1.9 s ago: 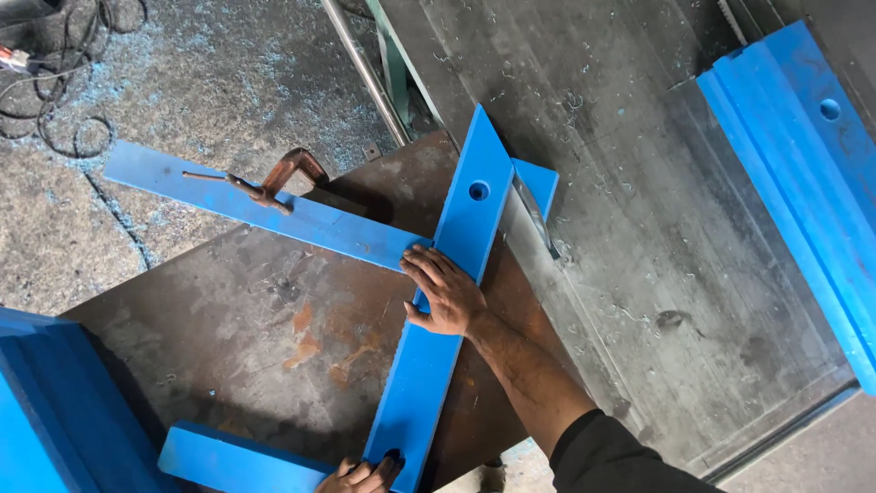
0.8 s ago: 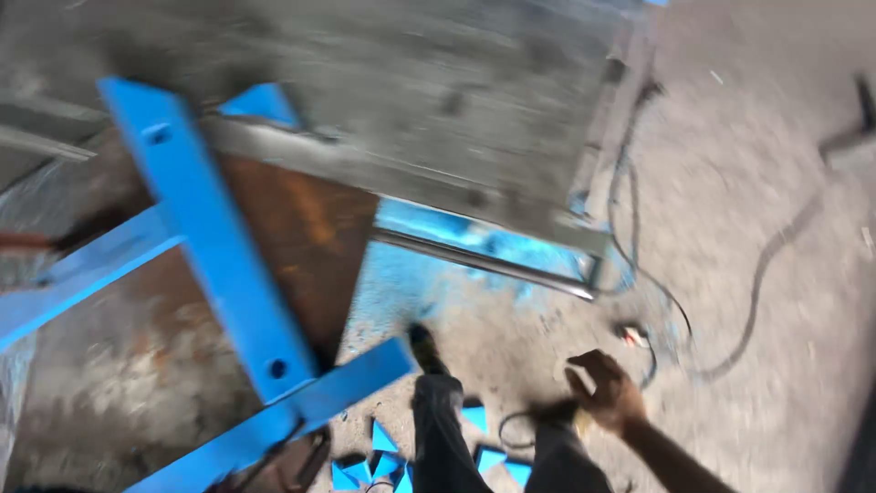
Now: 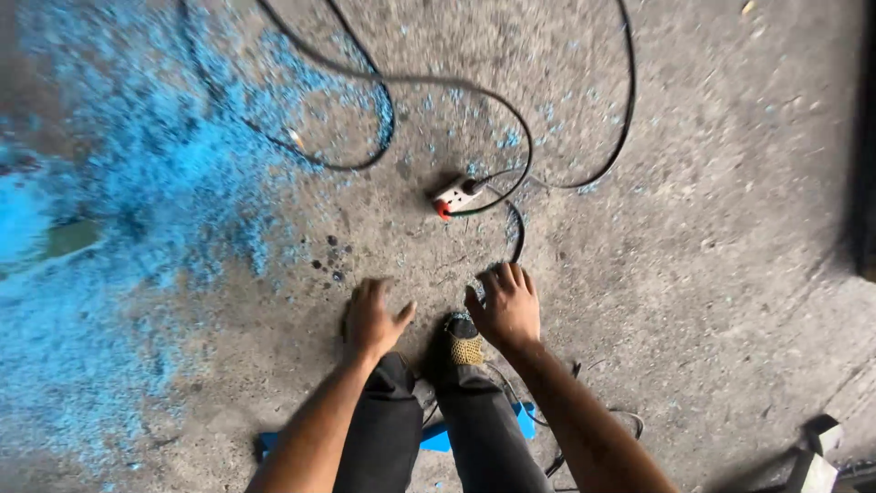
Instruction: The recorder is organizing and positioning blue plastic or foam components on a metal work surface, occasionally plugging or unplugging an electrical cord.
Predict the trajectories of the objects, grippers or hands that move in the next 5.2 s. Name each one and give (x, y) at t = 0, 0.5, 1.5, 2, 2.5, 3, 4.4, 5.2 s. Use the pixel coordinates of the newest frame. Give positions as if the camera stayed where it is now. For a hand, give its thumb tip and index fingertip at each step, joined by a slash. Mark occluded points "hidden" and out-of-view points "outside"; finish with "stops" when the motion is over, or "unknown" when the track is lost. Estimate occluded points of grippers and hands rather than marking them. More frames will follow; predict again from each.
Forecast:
red electrical plug with black cord: (442, 210) (438, 214) outside hidden hidden hidden hidden hidden
left hand: (413, 308)/(388, 285) (427, 231)/(429, 198) unknown
right hand: (467, 295)/(479, 281) (438, 213)/(446, 204) unknown

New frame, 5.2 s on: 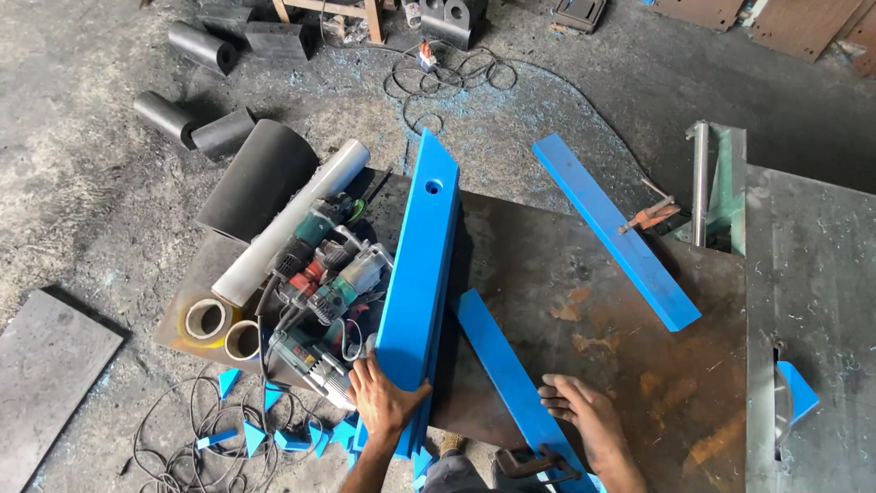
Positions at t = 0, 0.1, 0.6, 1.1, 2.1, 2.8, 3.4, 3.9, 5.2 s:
blue plastic plank with pointed end: (416, 281) (417, 278) (413, 304) (426, 299) (398, 258) stops
blue triangular plastic offcut: (798, 393) (798, 393) (798, 393) (798, 393) (798, 393) (798, 393) (840, 389) (822, 484) hidden
rusty sliding saw table with clamped guides: (589, 329) (589, 329) (589, 329) (589, 329) (589, 329) (617, 312) (614, 313) (601, 319) (595, 356)
left hand: (427, 385)/(369, 348) (429, 376)/(371, 344) (413, 277)/(401, 277) (429, 278)/(413, 274) (563, 368)/(554, 359) (641, 447)/(641, 378) (637, 441)/(663, 409) (649, 430)/(634, 379) outside
right hand: (564, 379)/(548, 380) (551, 378)/(536, 379) (423, 346)/(434, 347) (420, 346)/(434, 338) outside (813, 416)/(805, 410) (810, 383)/(790, 357) outside/(797, 486) outside

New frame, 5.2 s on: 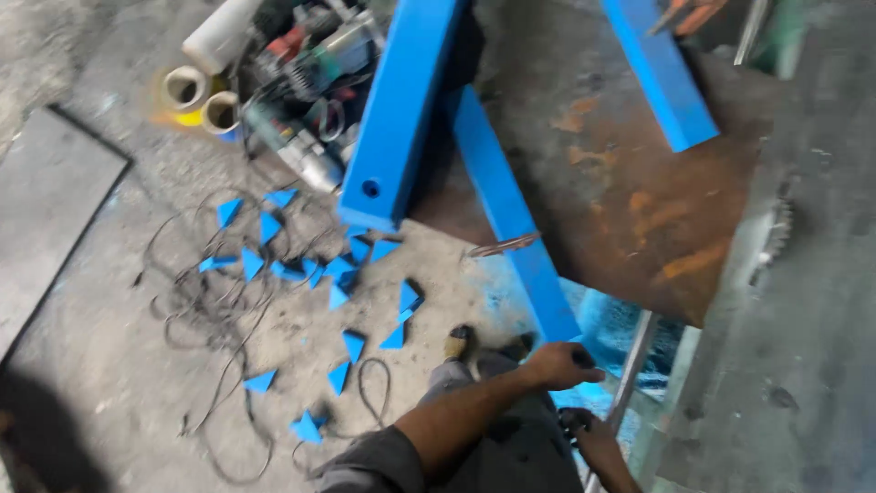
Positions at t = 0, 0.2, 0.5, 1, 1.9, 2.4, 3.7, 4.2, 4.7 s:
blue plastic plank with black scribbles: outside outside outside outside outside (843, 323) (723, 226) (706, 231) (687, 240)
rusty sliding saw table with clamped guides: (582, 151) (582, 151) (590, 144) (609, 137) (587, 152) (590, 145) (595, 139) (605, 125) (611, 113)
left hand: (600, 378)/(585, 366) (616, 327)/(612, 339) (598, 274)/(602, 287) (585, 259)/(585, 261) (581, 288)/(579, 299) (602, 286)/(599, 293) (645, 277)/(612, 248) (595, 223)/(592, 195) (577, 247)/(598, 185)
right hand: (563, 418)/(559, 414) (568, 459)/(561, 455) unknown

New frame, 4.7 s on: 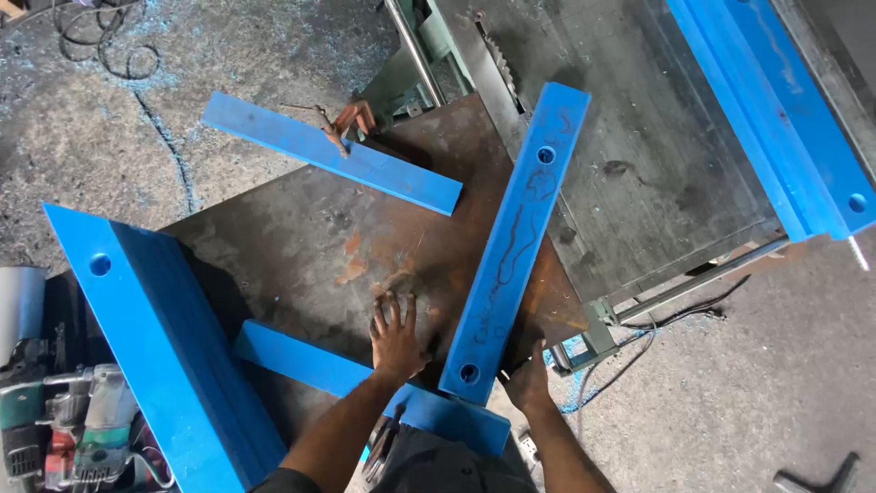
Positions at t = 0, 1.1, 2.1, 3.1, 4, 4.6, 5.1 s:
blue plastic plank with black scribbles: (516, 246) (515, 235) (512, 231) (500, 226) (497, 230) stops
left hand: (431, 357)/(409, 293) (448, 368)/(431, 319) (445, 377)/(430, 336) (436, 371)/(414, 334) (437, 359)/(415, 333) (396, 434)/(428, 378) (393, 424)/(426, 384)
right hand: (542, 339)/(512, 336) (494, 296)/(498, 295) (485, 310)/(492, 301) (471, 292)/(503, 271) (481, 283)/(506, 266) (495, 259)/(502, 257) (514, 242)/(511, 243)

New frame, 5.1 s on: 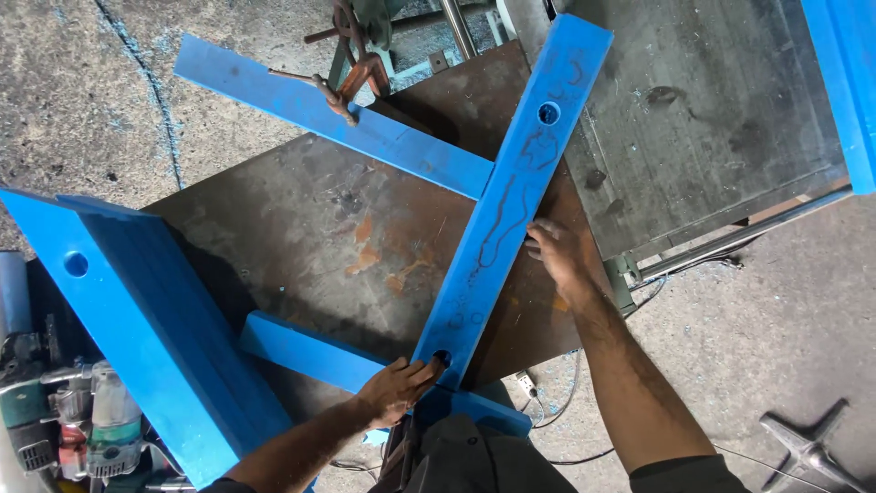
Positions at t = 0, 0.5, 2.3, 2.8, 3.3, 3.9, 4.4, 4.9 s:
blue plastic plank with black scribbles: (509, 212) (507, 218) (494, 211) (491, 207) (494, 205) (485, 181) stops
red electrical plug with black cord: (525, 383) (525, 383) (525, 383) (525, 383) (525, 383) (525, 383) (525, 383) (594, 409)
right hand: (531, 226)/(527, 224) (545, 203)/(536, 207) (447, 193)/(455, 147) (445, 187)/(453, 140) (460, 183)/(474, 144) (578, 431)/(586, 430) (527, 452)/(524, 455) (555, 409)/(565, 405)

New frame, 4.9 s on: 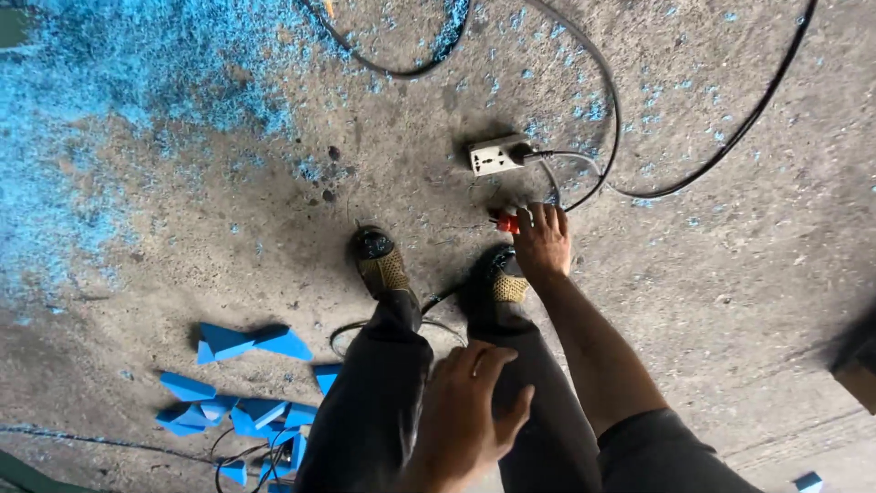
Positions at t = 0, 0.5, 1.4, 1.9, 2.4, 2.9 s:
red electrical plug with black cord: (506, 222) (489, 193) (486, 180) (487, 179) (454, 189) (454, 189)
left hand: (526, 394)/(504, 356) (519, 360)/(499, 332) (514, 340)/(496, 314) (509, 326)/(491, 302) outside/(431, 466) unknown
right hand: (514, 238)/(519, 214) (478, 198)/(499, 193) (467, 187)/(498, 185) (470, 184)/(499, 184) (477, 364)/(496, 342) outside

